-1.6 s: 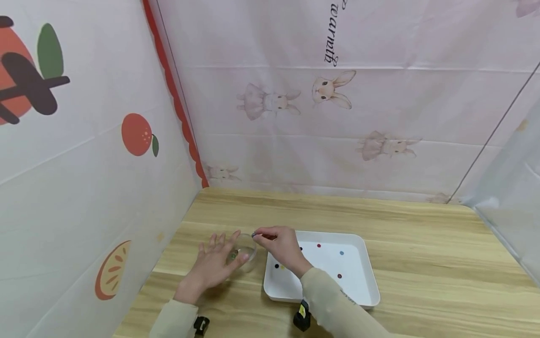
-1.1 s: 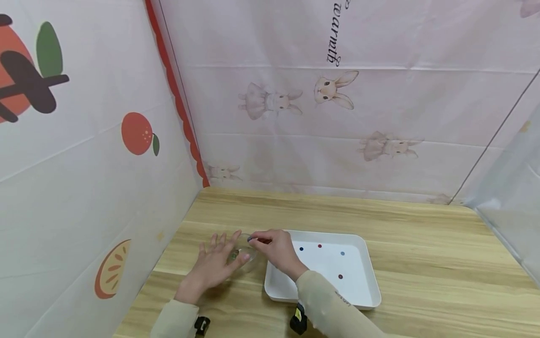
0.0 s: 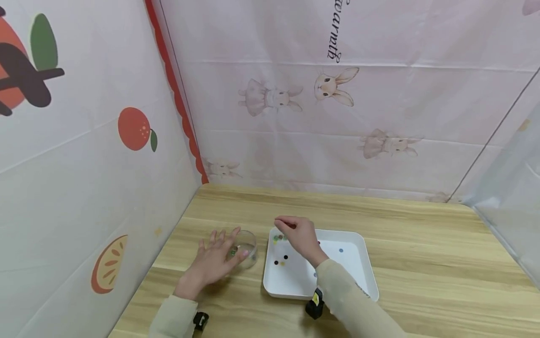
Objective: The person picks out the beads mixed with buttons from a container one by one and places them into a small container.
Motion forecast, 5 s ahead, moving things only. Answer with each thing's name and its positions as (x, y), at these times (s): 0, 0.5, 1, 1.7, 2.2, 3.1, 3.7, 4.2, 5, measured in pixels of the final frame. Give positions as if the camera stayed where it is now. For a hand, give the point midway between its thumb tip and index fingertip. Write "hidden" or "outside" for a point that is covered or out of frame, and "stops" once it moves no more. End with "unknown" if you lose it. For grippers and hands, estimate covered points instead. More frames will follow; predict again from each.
green button: (285, 238) (285, 238) (285, 238) (285, 238) (286, 237) (286, 236) (285, 228) (280, 224) (262, 225)
right hand: (271, 221) (282, 224) (284, 229) (282, 234) (282, 237) (282, 236) (280, 227) (275, 224) (259, 224)

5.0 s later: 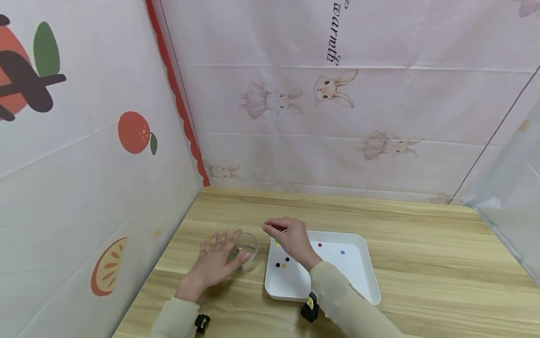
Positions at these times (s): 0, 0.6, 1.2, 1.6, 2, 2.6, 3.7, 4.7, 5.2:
green button: (263, 226) (256, 230) (251, 235) (247, 240) hidden hidden hidden hidden hidden
right hand: (260, 226) (252, 230) (246, 237) (244, 240) (245, 240) (264, 224) (278, 235) (278, 240) (278, 240)

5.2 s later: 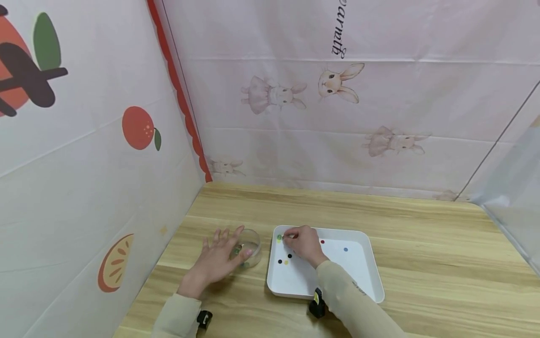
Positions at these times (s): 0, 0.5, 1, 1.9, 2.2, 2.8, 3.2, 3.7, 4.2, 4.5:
brown button: (284, 236) (286, 235) (285, 228) (278, 221) (272, 221) (259, 226) (255, 229) (250, 233) hidden hidden
right hand: (280, 237) (282, 235) (281, 228) (275, 222) (267, 222) (255, 226) (251, 229) (247, 234) (246, 236) (250, 231)

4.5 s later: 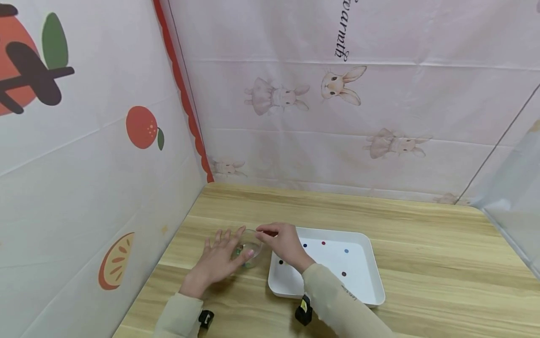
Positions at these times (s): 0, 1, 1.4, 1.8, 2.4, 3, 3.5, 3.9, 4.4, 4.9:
green button: (281, 238) (281, 238) (281, 238) (281, 238) (281, 237) (281, 237) (285, 235) (286, 230) (283, 226) (276, 223)
right hand: (252, 232) (278, 226) (279, 233) (278, 235) (278, 237) (278, 239) (281, 235) (281, 230) (280, 226) (272, 224)

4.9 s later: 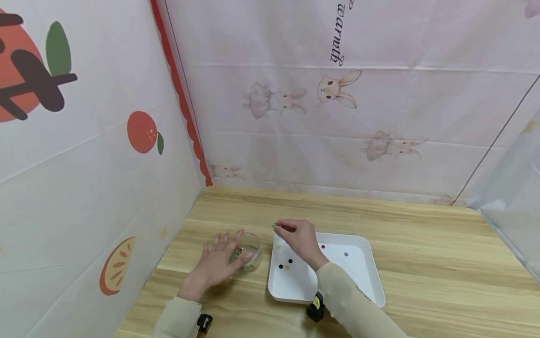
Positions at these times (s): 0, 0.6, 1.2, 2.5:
green button: (274, 225) (262, 227) (255, 234) hidden
right hand: (270, 226) (259, 228) (251, 236) (258, 237)

